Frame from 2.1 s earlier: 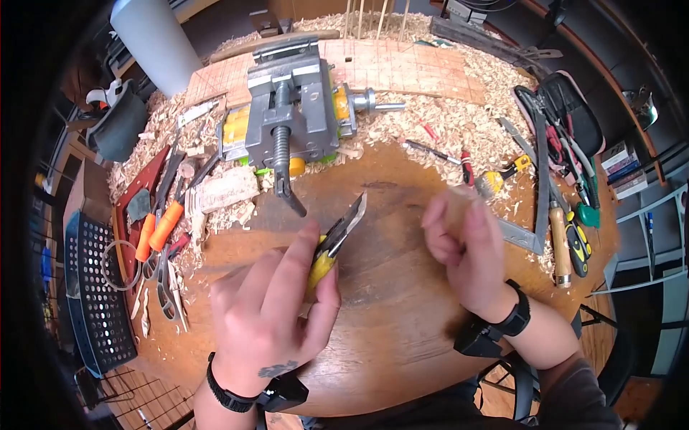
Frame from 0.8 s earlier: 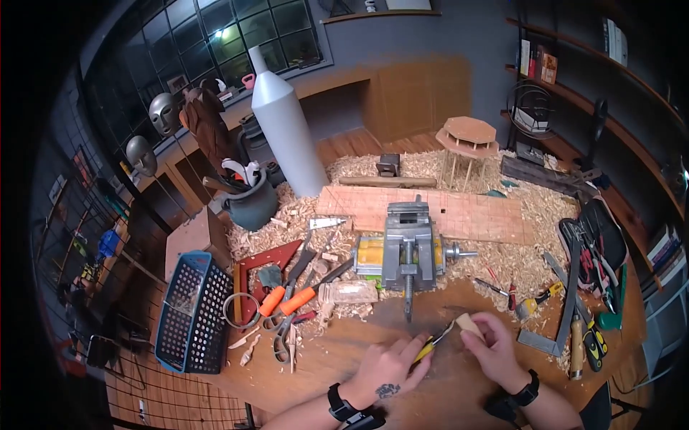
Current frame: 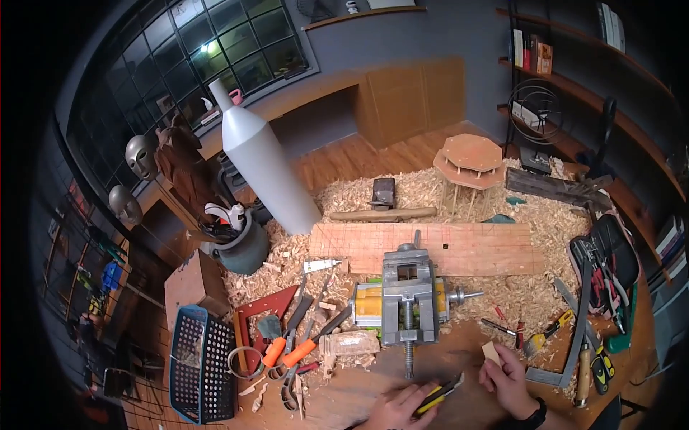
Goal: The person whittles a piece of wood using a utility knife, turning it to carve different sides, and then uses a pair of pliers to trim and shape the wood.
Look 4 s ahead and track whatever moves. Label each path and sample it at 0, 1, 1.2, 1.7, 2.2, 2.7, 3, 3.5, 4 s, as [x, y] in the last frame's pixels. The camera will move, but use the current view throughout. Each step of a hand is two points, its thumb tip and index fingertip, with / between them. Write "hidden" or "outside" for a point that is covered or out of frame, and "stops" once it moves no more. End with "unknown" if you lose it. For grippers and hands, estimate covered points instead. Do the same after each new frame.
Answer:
yellow and black utility knife: [432, 401] [428, 381] [429, 382] [428, 401] [429, 395] [435, 394] [437, 395] [434, 398] [433, 399]
small tapered piece of wood: [492, 355] [482, 359] [479, 360] [477, 365] stops
left hand: [434, 406]/[434, 383] [440, 390]/[430, 369] [438, 390]/[428, 369] [428, 406]/[436, 392] [446, 398]/[451, 387] [443, 398]/[455, 383] [439, 397]/[455, 386] [442, 403]/[454, 389] [443, 403]/[457, 392]
right hand: [485, 365]/[485, 345] [478, 365]/[479, 352] [472, 368]/[472, 354] [479, 361]/[472, 361] [472, 373]/[469, 369] [468, 377]/[468, 368] stops

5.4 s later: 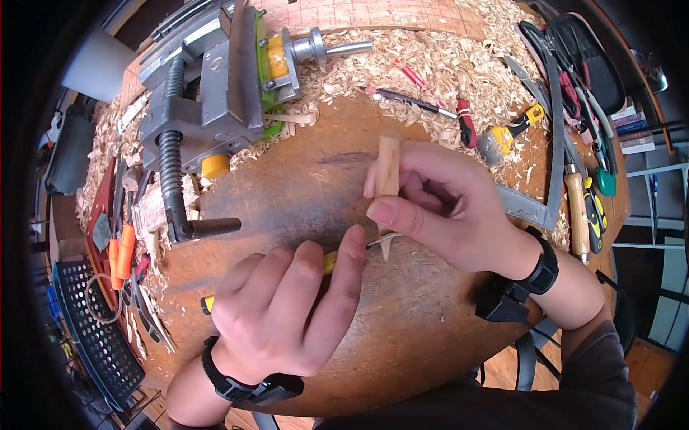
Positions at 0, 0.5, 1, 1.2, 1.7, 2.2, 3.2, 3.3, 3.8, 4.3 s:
yellow and black utility knife: [312, 269] [311, 269] [312, 290] [314, 277] [311, 272] [312, 290] stops
left hand: [332, 265]/[351, 234] [327, 269]/[347, 242] [344, 288]/[362, 267] [341, 277]/[358, 245] [330, 270]/[346, 238] [344, 291]/[363, 263] [345, 290]/[362, 263] [348, 288]/[364, 261] [350, 293]/[357, 266] [351, 291]/[353, 265]
right hand: [370, 217]/[373, 194] [370, 216]/[367, 190] [369, 219]/[386, 204] [369, 216]/[387, 205] [367, 217]/[378, 201] [369, 218]/[377, 198] [371, 211]/[381, 200] [374, 206]/[376, 195] [390, 190]/[365, 187] [387, 192]/[368, 190]

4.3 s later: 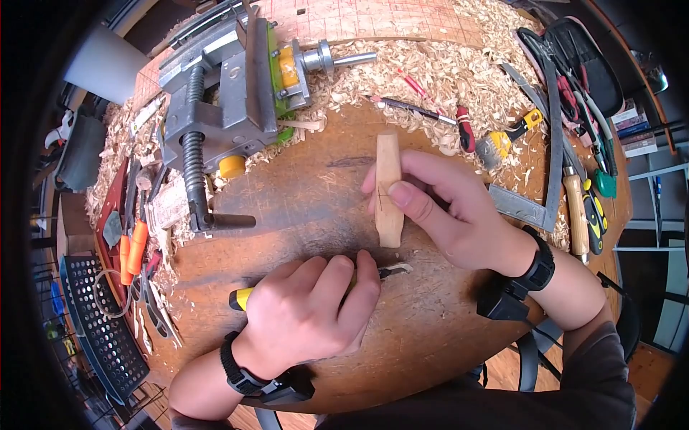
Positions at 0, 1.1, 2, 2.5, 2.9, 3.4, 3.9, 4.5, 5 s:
yellow and black utility knife: [321, 285] [318, 275] [320, 275] [320, 274] [316, 273] [316, 273] [317, 272] [314, 265] [311, 263]
left hand: [357, 287]/[358, 261] [352, 266]/[356, 233] [352, 265]/[357, 230] [358, 267]/[354, 236] [355, 267]/[354, 237] [354, 265]/[353, 238] [357, 264]/[350, 236] [353, 257]/[345, 226] [349, 254]/[340, 220]
right hand: [390, 192]/[373, 191] [374, 215]/[372, 193] [375, 215]/[376, 194] [379, 211]/[376, 190] [377, 210]/[381, 194] [380, 203]/[382, 195] [390, 189]/[375, 190] [396, 184]/[368, 175] [395, 183]/[368, 176]

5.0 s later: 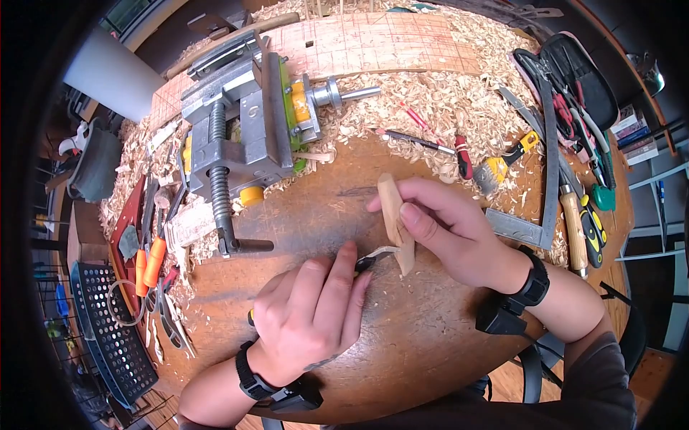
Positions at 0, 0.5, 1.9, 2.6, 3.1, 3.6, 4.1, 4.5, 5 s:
yellow and black utility knife: [323, 283] [326, 288] [330, 291] [329, 291] [333, 289] [326, 298] [332, 304] [332, 299] [326, 288]
small tapered piece of wood: [396, 223] [395, 236] [401, 224] [396, 228] [397, 223] [395, 226] [400, 225] [412, 221] [420, 207]
left hand: [357, 275]/[349, 245] [364, 281]/[357, 256] [369, 286]/[363, 261] [368, 285]/[362, 261] [370, 285]/[372, 254] [368, 293]/[368, 264] [378, 302]/[376, 277] [372, 298]/[370, 274] [369, 286]/[361, 258]
right hand: [397, 212]/[374, 205] [393, 224]/[375, 220] [400, 217]/[370, 206] [389, 230]/[377, 209] [392, 221]/[373, 206] [390, 228]/[374, 210] [394, 221]/[374, 207] [407, 206]/[382, 202] [425, 182]/[396, 181]

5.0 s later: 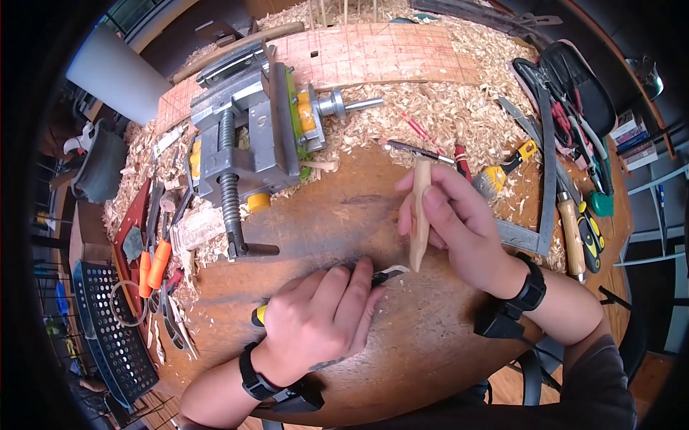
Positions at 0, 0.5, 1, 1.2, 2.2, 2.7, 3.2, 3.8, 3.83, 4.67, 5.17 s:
yellow and black utility knife: [329, 292] [332, 294] [329, 295] [330, 303] [325, 289] [320, 294] [305, 291] stops
small tapered piece of wood: [420, 215] [435, 200] [446, 199] [444, 204] [441, 208] [432, 221] [407, 221] [399, 218] [399, 220] [413, 220] [409, 220]
left hand: [370, 291]/[364, 264] [370, 290]/[364, 263] [369, 293]/[365, 268] [370, 300]/[369, 276] [357, 286]/[365, 261] [359, 293]/[364, 271] [347, 289]/[350, 270] [341, 285]/[338, 267] [341, 285]/[339, 267] [345, 291]/[345, 271] [344, 290]/[345, 270]
right hand: [425, 191]/[397, 190] [433, 187]/[417, 173] [435, 192]/[434, 178] [433, 198]/[430, 185] [430, 199]/[425, 189] [428, 203]/[418, 197] [409, 206]/[398, 194] [390, 218]/[382, 204] [389, 220]/[382, 205] [407, 219]/[395, 202] [400, 215]/[393, 207]

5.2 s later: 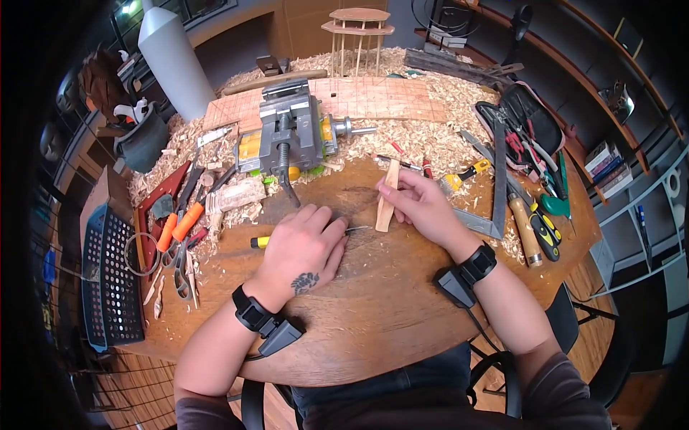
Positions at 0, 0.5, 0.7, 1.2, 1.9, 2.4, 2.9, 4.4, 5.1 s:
small tapered piece of wood: [388, 196] [385, 205] [386, 206] [384, 205] [384, 206] [384, 206] [384, 206] [383, 208] [409, 198]
right hand: [382, 189]/[378, 189] [398, 172]/[375, 192] [393, 177]/[375, 194] [381, 191]/[373, 197] [373, 199]/[375, 202] [379, 196]/[370, 194] [378, 198]/[369, 194] [376, 202]/[380, 209] [412, 174]/[383, 173]

